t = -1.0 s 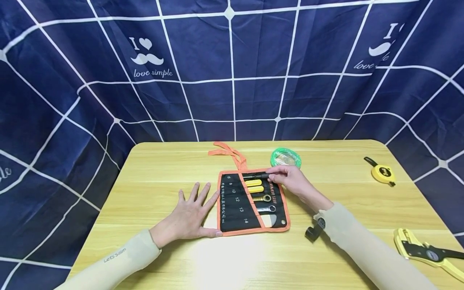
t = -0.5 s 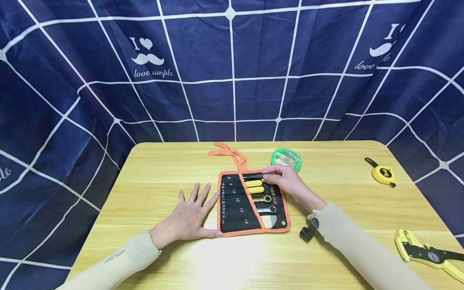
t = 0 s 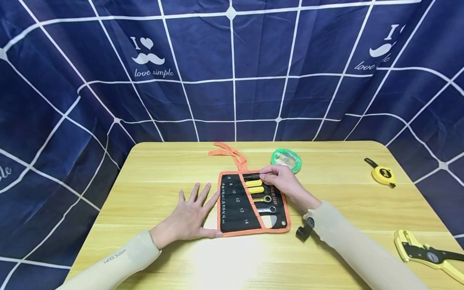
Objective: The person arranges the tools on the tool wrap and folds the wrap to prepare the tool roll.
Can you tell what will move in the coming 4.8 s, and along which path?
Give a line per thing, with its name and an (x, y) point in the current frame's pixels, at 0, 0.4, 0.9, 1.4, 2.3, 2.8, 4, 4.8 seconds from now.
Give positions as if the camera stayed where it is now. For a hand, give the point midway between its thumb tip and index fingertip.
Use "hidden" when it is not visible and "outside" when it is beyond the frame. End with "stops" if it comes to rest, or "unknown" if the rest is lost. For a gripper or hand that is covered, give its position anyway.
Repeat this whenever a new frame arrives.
left hand: (227, 213) (227, 213) (227, 213) (227, 213) (228, 219) (229, 224) (234, 223) (232, 216)
right hand: (266, 175) (264, 175) (260, 174) (261, 174) (286, 193) (290, 221) (289, 215) (284, 214)

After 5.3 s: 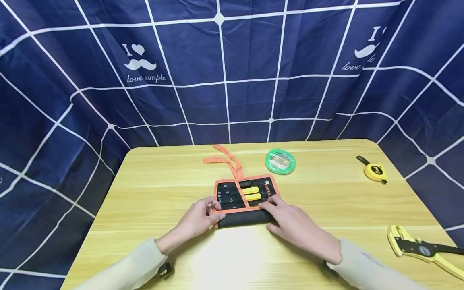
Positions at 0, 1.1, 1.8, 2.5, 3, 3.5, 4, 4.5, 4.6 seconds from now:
left hand: (229, 215) (231, 218) (230, 214) (227, 218) (227, 220) (227, 217) (228, 204) stops
right hand: (270, 217) (267, 208) (268, 200) (266, 203) (267, 201) (269, 203) (266, 198) stops

